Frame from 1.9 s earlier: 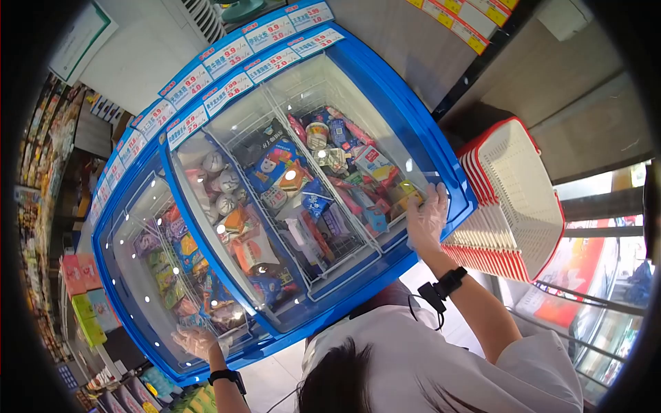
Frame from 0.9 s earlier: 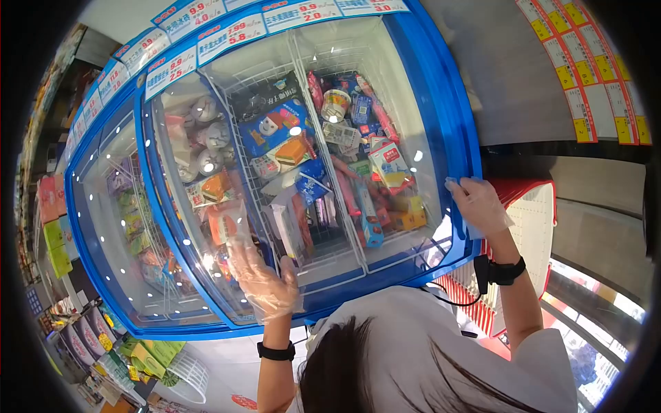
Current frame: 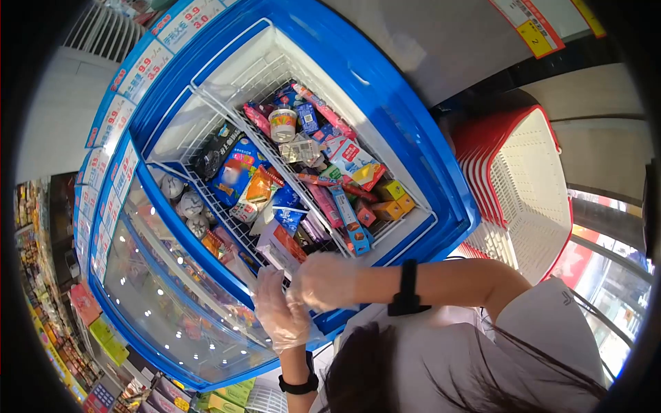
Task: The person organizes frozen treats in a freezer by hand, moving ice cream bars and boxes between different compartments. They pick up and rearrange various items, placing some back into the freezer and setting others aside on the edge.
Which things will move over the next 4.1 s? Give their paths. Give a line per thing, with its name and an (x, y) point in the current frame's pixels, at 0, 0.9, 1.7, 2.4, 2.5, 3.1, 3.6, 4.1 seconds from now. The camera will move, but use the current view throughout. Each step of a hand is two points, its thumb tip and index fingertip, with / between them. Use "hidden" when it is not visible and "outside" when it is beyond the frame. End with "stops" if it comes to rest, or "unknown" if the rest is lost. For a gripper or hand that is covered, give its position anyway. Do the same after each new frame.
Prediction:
long light blue box: (349, 220) (389, 199) (378, 201) (383, 202) (383, 201) (387, 199) (411, 181) (395, 194)
red-orange ice pop packet: (336, 184) (336, 184) (336, 184) (312, 181) (311, 181) (354, 191) (357, 189) (300, 191)
left hand: (297, 290)/(282, 274) (356, 231)/(353, 232) (370, 226)/(354, 204) (342, 187)/(339, 189) (337, 186)/(334, 188) (333, 185)/(331, 187) (331, 184)/(334, 180) (317, 183)/(315, 178)
right hand: (314, 299)/(314, 292) (401, 201)/(400, 182) (383, 205)/(386, 191) (381, 202)/(386, 189) (382, 204)/(387, 190) (386, 199)/(389, 185) (419, 178)/(414, 160) (415, 209)/(406, 185)

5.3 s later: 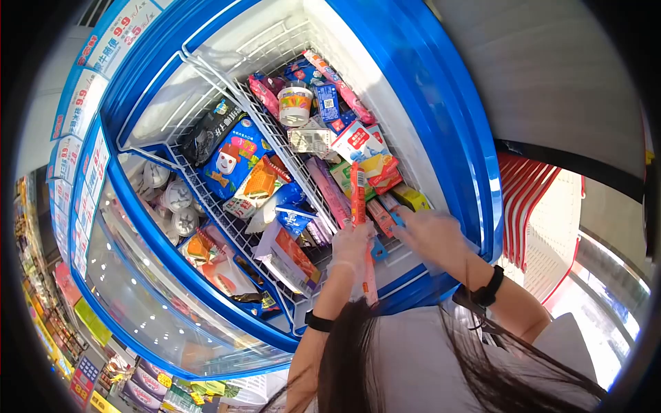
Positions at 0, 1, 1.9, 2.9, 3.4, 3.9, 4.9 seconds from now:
long light blue box: (378, 249) (378, 249) hidden (380, 239) (409, 242) (404, 239) hidden
red-orange ice pop packet: (360, 222) (350, 228) (364, 226) (347, 217) (340, 218) (342, 218) (376, 199)
left hand: (365, 223)/(369, 229) (360, 248)/(359, 246) (371, 239)/(359, 243) (355, 236)/(355, 228) (354, 240)/(355, 228) (356, 236)/(356, 229) (381, 219)/(384, 211)
right hand: (400, 230)/(410, 222) (381, 250)/(395, 247) (373, 261)/(388, 245) (383, 259)/(399, 252) (425, 255)/(448, 247) (407, 252)/(432, 248) (385, 223)/(394, 206)

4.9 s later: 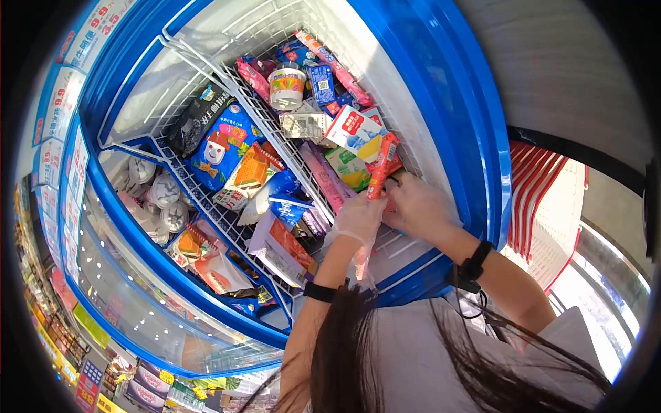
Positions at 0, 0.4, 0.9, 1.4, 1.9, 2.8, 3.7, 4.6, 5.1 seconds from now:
red-orange ice pop packet: (376, 186) (317, 192) (337, 217) (320, 210) (327, 207) (308, 194) (346, 268) (321, 189) (323, 192)
salmon pink box: (390, 203) (385, 200) (377, 195) (382, 197) stops
salmon pink box: (363, 245) (363, 245) (363, 245) (366, 229) (369, 213) (367, 202) stops
pink ice pop packet: (326, 180) (326, 180) (326, 180) (326, 180) (326, 180) (326, 180) (325, 181) (304, 161) (322, 144)
purple ice pop packet: (358, 201) (358, 201) (358, 201) (358, 201) (358, 201) (324, 161) (339, 169) (322, 157) (328, 174)
left hand: (381, 207)/(384, 199) (332, 227)/(328, 213) (349, 250)/(348, 243) (336, 237)/(339, 234) (340, 234)/(335, 230) (325, 214)/(330, 213) (339, 296)/(336, 273) (340, 193)/(311, 173) (334, 198)/(325, 211)
right hand: (387, 212)/(395, 194) (385, 208)/(387, 199) (387, 216)/(388, 210) (369, 251)/(364, 241) (382, 238)/(381, 232) (334, 195)/(342, 189) (323, 165)/(321, 162) (339, 149)/(331, 160) (361, 180)/(364, 176)

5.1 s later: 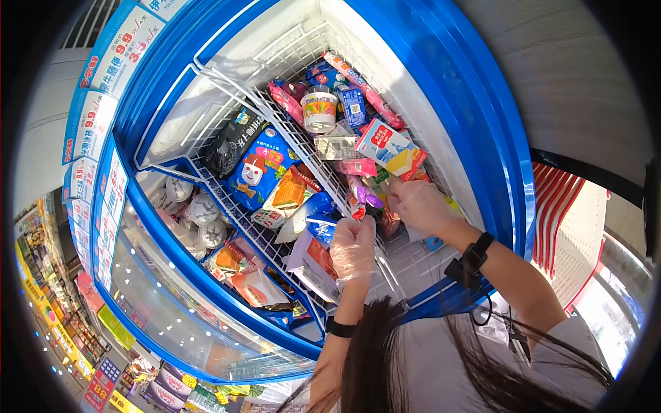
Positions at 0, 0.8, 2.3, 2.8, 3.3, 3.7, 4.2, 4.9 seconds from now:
red-orange ice pop packet: (358, 214) (391, 224) hidden hidden hidden hidden hidden hidden
white, red and yellow box: (390, 149) (390, 149) (390, 149) (390, 149) (375, 144) (389, 197) (374, 189) (384, 182)
left hand: (369, 220)/(360, 231) (391, 227)/(392, 220) (414, 241)/(408, 228) (382, 245)/(374, 256) (369, 213)/(369, 207) (383, 209)/(374, 202) (376, 196)/(353, 187) (382, 192)/(361, 182)
right hand: (394, 202)/(397, 198) (417, 245)/(415, 235) (432, 234)/(434, 232) (418, 229)/(419, 227) (379, 178)/(391, 132) (395, 219)/(411, 181) (393, 163)/(388, 137) (429, 177)/(416, 157)

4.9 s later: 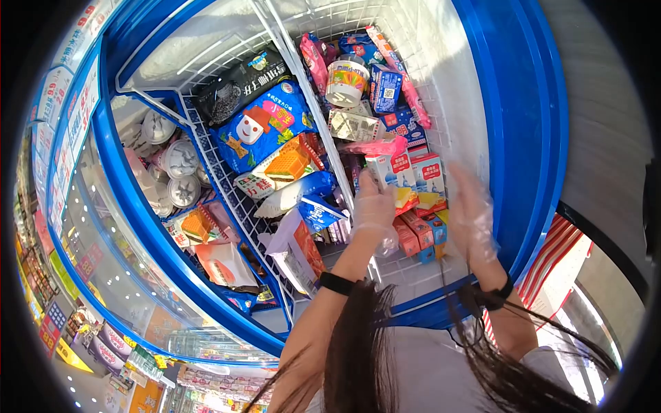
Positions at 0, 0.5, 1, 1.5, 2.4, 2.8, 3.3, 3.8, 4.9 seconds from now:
pink ice pop packet: (374, 148) (374, 148) (374, 148) (374, 148) (374, 148) (374, 148) (374, 148) (377, 149) (359, 190)
white, red and yellow box: (393, 179) (429, 182) (399, 190) (400, 182) (404, 184) (423, 181) (418, 168) hidden (432, 187)
left hand: (389, 189)/(368, 171) (417, 198)/(407, 192) (382, 228)/(380, 210) (387, 212)/(385, 198) (409, 180)/(385, 181) (433, 192)/(409, 182) (397, 172)/(390, 168) (403, 168)/(404, 159) (392, 214)/(391, 203)
right hand: (455, 191)/(449, 167) (437, 212)/(436, 187) (409, 242)/(403, 232) (415, 274)/(410, 268) (414, 259)/(406, 257) (451, 214)/(451, 207) (425, 192)/(430, 156) (416, 180)/(418, 146) (402, 123)/(411, 106)

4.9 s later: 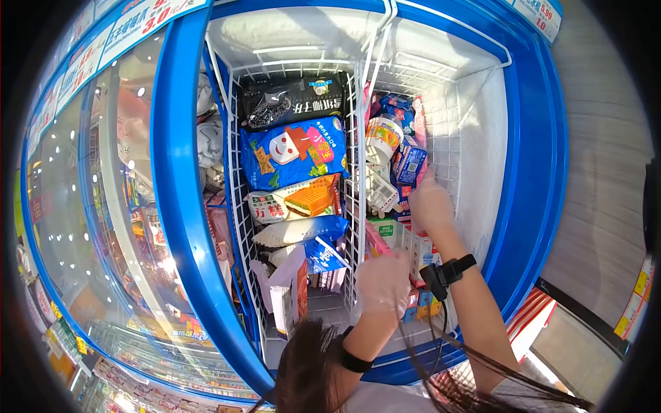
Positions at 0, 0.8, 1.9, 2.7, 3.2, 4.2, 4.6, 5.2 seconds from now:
pink ice pop packet: (378, 243) (376, 233) hidden (394, 267) stops
long pink and orange ice pop packet: (421, 139) hidden hidden hidden hidden (407, 260) stops
white and green ice cream packet: (380, 192) (380, 192) (385, 184) (377, 176) (385, 183) stops
small dark blue box: (410, 165) (410, 165) (410, 165) (410, 165) (410, 165) (425, 197) (418, 210) (421, 217)
left hand: (397, 271)/(397, 260) (389, 269)/(381, 252) (389, 199)/(383, 193) (376, 180)/(358, 186) (387, 192)/(370, 182) (386, 200)/(367, 172) (391, 199)/(367, 172) (395, 203)/(365, 176)
right hand: (419, 192)/(429, 179) (380, 284)/(384, 253) (386, 225)/(389, 203) (383, 221)/(378, 203) (427, 176)/(437, 158) (432, 205)/(454, 175) (433, 217)/(440, 187) (404, 174)/(407, 176)

